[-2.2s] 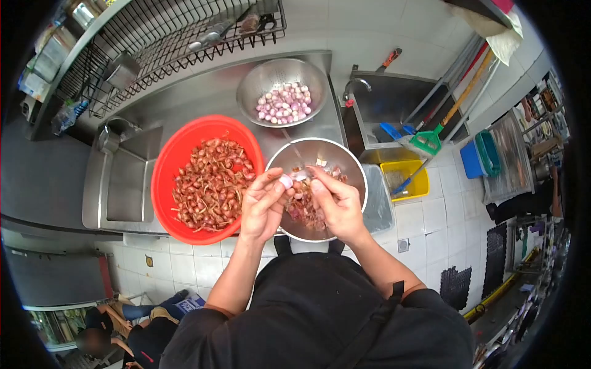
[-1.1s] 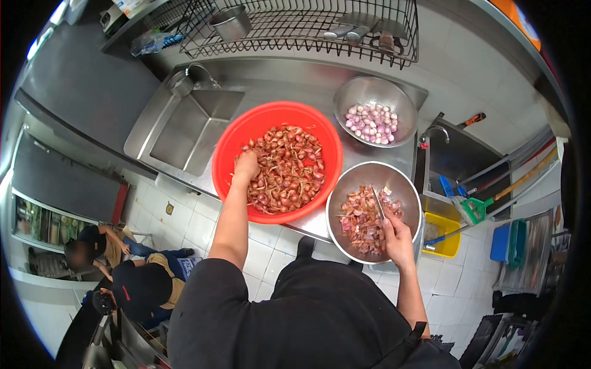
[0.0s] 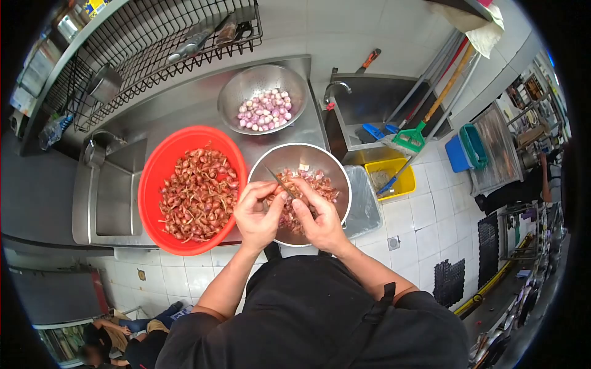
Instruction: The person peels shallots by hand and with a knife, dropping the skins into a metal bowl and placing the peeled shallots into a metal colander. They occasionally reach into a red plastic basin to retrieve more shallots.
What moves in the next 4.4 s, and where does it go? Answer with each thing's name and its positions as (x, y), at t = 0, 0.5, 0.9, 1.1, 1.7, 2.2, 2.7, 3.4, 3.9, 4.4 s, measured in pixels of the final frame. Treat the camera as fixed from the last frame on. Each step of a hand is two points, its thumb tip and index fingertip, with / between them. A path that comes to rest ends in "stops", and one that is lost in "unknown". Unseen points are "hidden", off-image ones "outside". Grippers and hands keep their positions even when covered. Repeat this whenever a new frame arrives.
small paring knife: (282, 184) (281, 169) (292, 161) (284, 164) (295, 170) (269, 181) (275, 163) (289, 189) (270, 180) (270, 165)
shallot: (279, 190) (277, 183) (262, 178) (282, 179) (267, 177) (272, 189) (275, 182) (266, 172) (266, 174) (269, 181)
left hand: (282, 192)/(275, 184) (272, 186)/(268, 172) (266, 174)/(264, 165) (287, 181)/(284, 167) (261, 182)/(266, 166) (271, 190)/(265, 177) (263, 184)/(266, 169) (258, 175)/(261, 162) (263, 181)/(259, 167) (263, 185)/(264, 168)
right hand: (296, 202)/(294, 179) (297, 189)/(286, 177) (304, 179)/(297, 166) (299, 183)/(291, 170) (308, 190)/(308, 176) (287, 199)/(283, 174) (291, 184)/(282, 173) (288, 196)/(285, 175) (286, 194)/(283, 167) (292, 189)/(281, 174)

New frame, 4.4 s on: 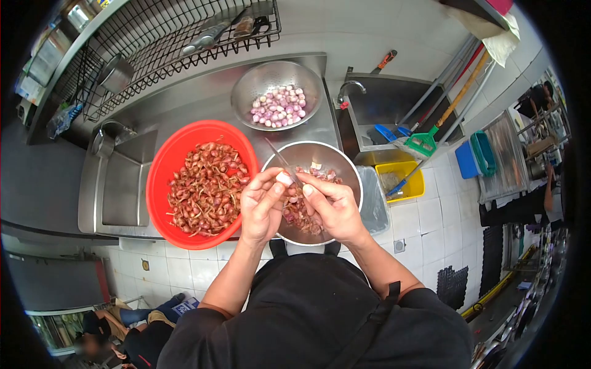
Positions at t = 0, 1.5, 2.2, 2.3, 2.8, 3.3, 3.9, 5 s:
small paring knife: (285, 163) (294, 159) (291, 185) (294, 181) (322, 185) (320, 170) (305, 172) (298, 190)
shallot: (284, 180) (282, 184) (282, 185) (286, 183) (310, 187) (315, 189) (280, 144) hidden
left hand: (278, 183)/(279, 167) (276, 186)/(277, 167) (282, 188)/(275, 175) (283, 189)/(279, 174) (309, 190)/(305, 173) (310, 192)/(307, 176) (284, 145)/(272, 139) (220, 167)/(220, 160)
right hand: (307, 189)/(296, 173) (308, 183)/(301, 169) (300, 196)/(293, 176) (304, 190)/(296, 173) (331, 189)/(320, 174) (344, 184)/(331, 174) (316, 178)/(315, 182) (298, 192)/(301, 181)

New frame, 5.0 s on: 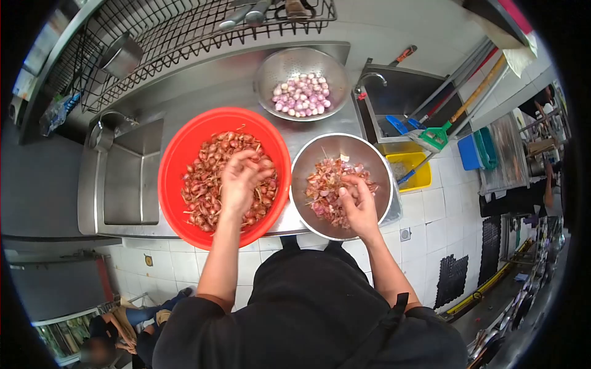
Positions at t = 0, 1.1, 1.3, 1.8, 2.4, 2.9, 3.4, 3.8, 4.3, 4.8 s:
small paring knife: (340, 185) (349, 161) (346, 154) (362, 153) (378, 151) (344, 182) (336, 168) (336, 158) (343, 165) (331, 169)
shallot: (254, 161) (352, 181) (346, 174) (340, 173) (328, 165) (321, 172) (333, 182) (336, 178) (324, 173) (331, 178)
left hand: (254, 161)/(255, 153) (352, 186)/(347, 174) (340, 177)/(334, 161) (335, 173)/(338, 162) (323, 165)/(326, 156) (321, 173)/(317, 160) (334, 184)/(326, 168) (330, 178)/(332, 161) (314, 172)/(324, 161) (329, 180)/(330, 166)
right hand: (341, 188)/(343, 177) (364, 188)/(359, 167) (362, 181)/(354, 163) (360, 177)/(350, 166) (383, 171)/(376, 163) (356, 193)/(354, 173) (350, 186)/(343, 167) (355, 179)/(341, 169) (359, 185)/(356, 167) (349, 191)/(344, 171)

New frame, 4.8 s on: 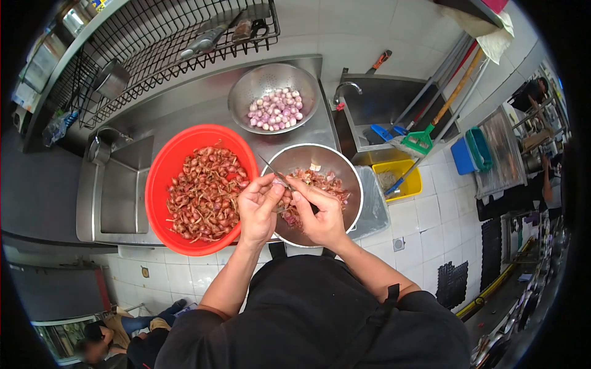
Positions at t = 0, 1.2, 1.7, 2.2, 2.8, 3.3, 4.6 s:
small paring knife: (277, 174) (295, 183) (281, 171) (279, 181) (281, 165) (293, 190) (291, 192)
left hand: (277, 185)/(278, 173) (282, 190)/(279, 171) (279, 190)/(275, 171) (272, 183)/(270, 170) (269, 185)/(272, 169) (276, 188)/(273, 173) (248, 127)/(238, 110)
right hand: (296, 195)/(291, 176) (303, 186)/(298, 170) (298, 188)/(291, 172) (295, 196)/(292, 171) (300, 188)/(293, 172) (298, 201)/(295, 173) (303, 201)/(301, 196)

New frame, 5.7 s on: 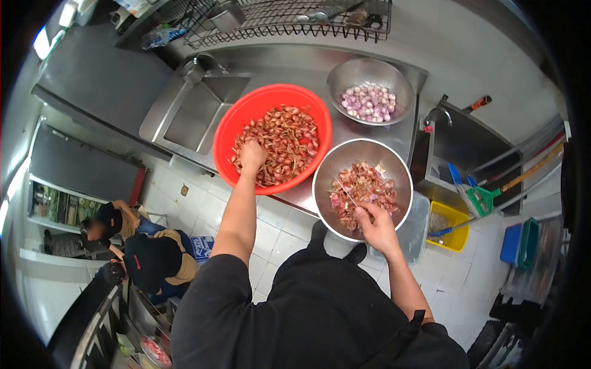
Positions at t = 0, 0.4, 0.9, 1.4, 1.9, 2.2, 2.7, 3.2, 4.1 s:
small paring knife: (347, 195) (360, 194) (331, 163) (362, 173) (370, 184) (360, 166) (355, 160) (360, 169) (333, 148)
shallot: hidden (260, 132) (327, 169) (341, 156) (349, 164) (358, 171) (354, 177) (333, 160) (335, 158)
left hand: (259, 145)/(253, 142) (268, 136)/(265, 129) (327, 167)/(329, 157) (334, 153)/(341, 142) (343, 159)/(349, 154) (356, 169)/(356, 161) (351, 178)/(348, 166) (325, 157)/(337, 151) (329, 157)/(339, 149)
right hand: (358, 207)/(356, 202) (363, 197)/(361, 193) (333, 181)/(341, 166) (369, 177)/(363, 172) (369, 190)/(374, 177) (366, 188)/(373, 169) (368, 185)/(364, 173) (367, 187)/(370, 179) (338, 177)/(344, 154)

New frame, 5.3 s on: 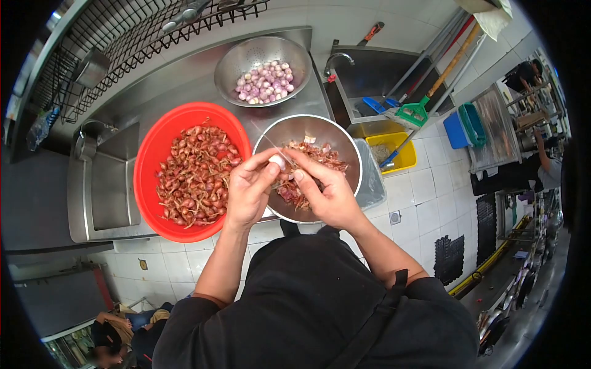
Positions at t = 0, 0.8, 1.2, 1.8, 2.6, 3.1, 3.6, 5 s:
small paring knife: (275, 147) (277, 150) (268, 153) (296, 164) (298, 143) (281, 160) (299, 150) (296, 162)
shallot: (276, 162) (275, 165) (272, 169) (276, 168) (279, 165) (282, 161) (305, 156) hidden
left hand: (271, 164)/(278, 148) (276, 168)/(274, 150) (269, 172)/(269, 153) (278, 173)/(273, 154) (269, 164)/(277, 149) (284, 167)/(278, 149) (304, 160)/(296, 144) (259, 161)/(256, 147)
right hand: (297, 173)/(287, 152) (298, 179)/(288, 159) (295, 179)/(284, 160) (309, 176)/(302, 158) (311, 168)/(304, 158) (301, 176)/(294, 153) (330, 168)/(317, 150) (306, 174)/(303, 157)

